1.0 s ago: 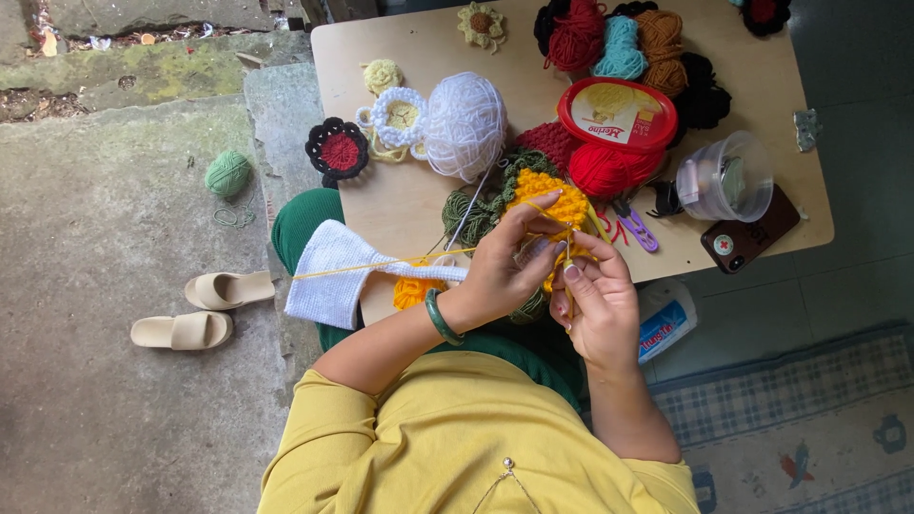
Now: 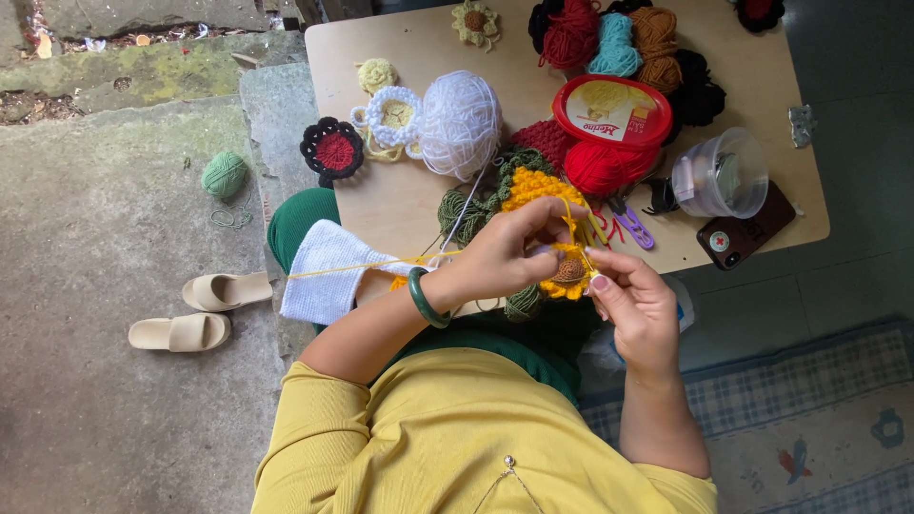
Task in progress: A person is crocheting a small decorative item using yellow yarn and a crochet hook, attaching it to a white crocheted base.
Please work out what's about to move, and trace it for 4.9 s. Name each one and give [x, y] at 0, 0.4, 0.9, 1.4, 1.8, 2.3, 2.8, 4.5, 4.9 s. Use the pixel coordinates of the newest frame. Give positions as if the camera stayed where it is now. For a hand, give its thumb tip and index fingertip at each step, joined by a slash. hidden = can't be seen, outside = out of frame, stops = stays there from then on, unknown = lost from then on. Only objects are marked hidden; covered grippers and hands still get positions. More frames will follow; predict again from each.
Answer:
white crocheted piece with yellow tip: [337, 274] [338, 274] [335, 274] [336, 275] [338, 277] [334, 280] [320, 282] [467, 172] [496, 47]
yellow-handled crochet hook: [590, 268] [587, 265] [584, 261] [590, 274] [598, 271] [580, 249] [573, 202] outside outside
left hand: [559, 253]/[578, 216] [572, 263]/[592, 233] [562, 252]/[576, 213] [560, 267]/[585, 240] [581, 267]/[601, 239] [569, 268]/[578, 201] [516, 252]/[508, 154] [389, 206]/[291, 101] [405, 147]/[356, 40]
right hand: [596, 277]/[593, 251] [591, 273]/[588, 249] [589, 264]/[588, 251] [600, 287]/[593, 278] [606, 285]/[602, 250] [585, 260]/[587, 226] [566, 231]/[557, 179] outside unknown

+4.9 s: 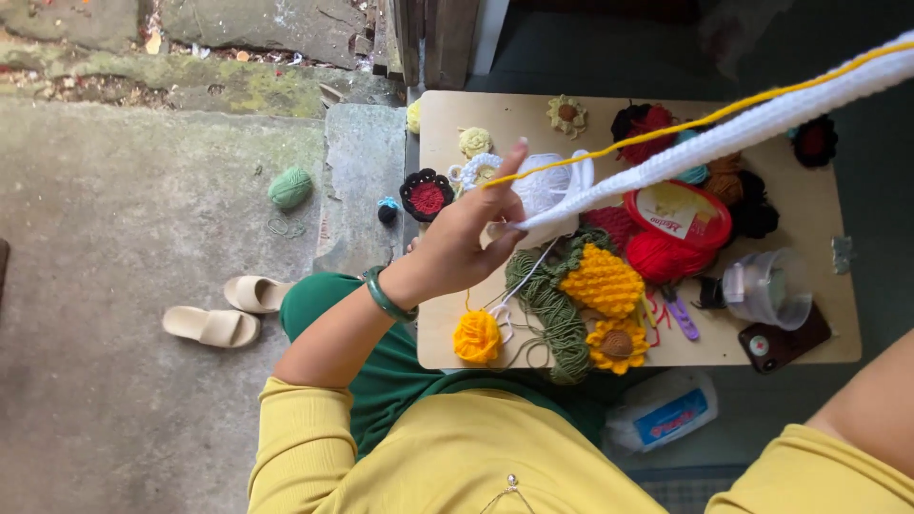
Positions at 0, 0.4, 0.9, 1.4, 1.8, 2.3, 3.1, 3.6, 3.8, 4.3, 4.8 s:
white crocheted piece with yellow tip: [628, 181] [614, 185] [570, 286] [510, 283] [517, 272] [511, 275] [510, 273] [513, 274] [516, 275] stops
yellow-handled crochet hook: [850, 108] [819, 155] [791, 200] [636, 278] [605, 287] [584, 313] [601, 338] [594, 339] [601, 344] [607, 366] [617, 375]
left hand: [523, 234]/[519, 155] [493, 257]/[509, 221] [464, 246]/[455, 231] [613, 334]/[598, 287] [541, 308]/[563, 307] [570, 335]/[572, 285] [574, 342]/[580, 289] [585, 354]/[585, 286] [588, 361]/[591, 313] [593, 373]/[599, 360] [586, 374]/[622, 309]

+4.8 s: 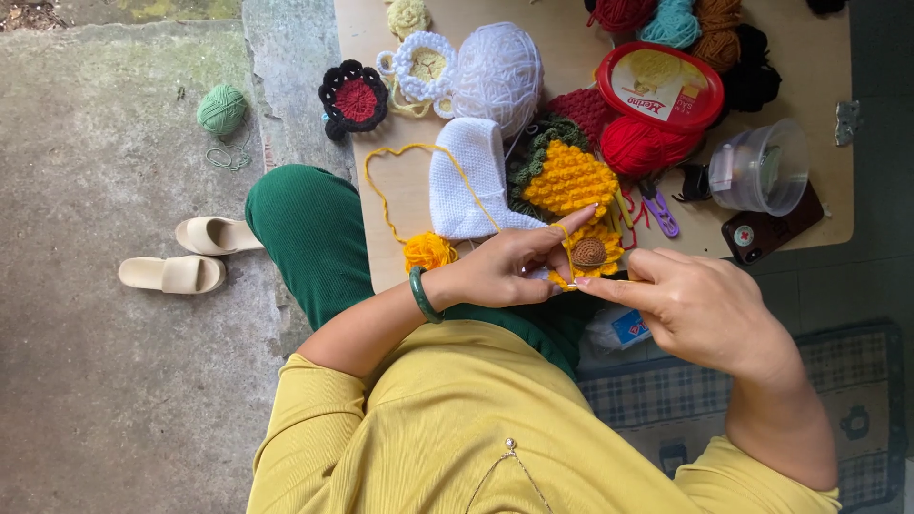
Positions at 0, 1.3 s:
yellow-handled crochet hook: [588, 284] [623, 275]

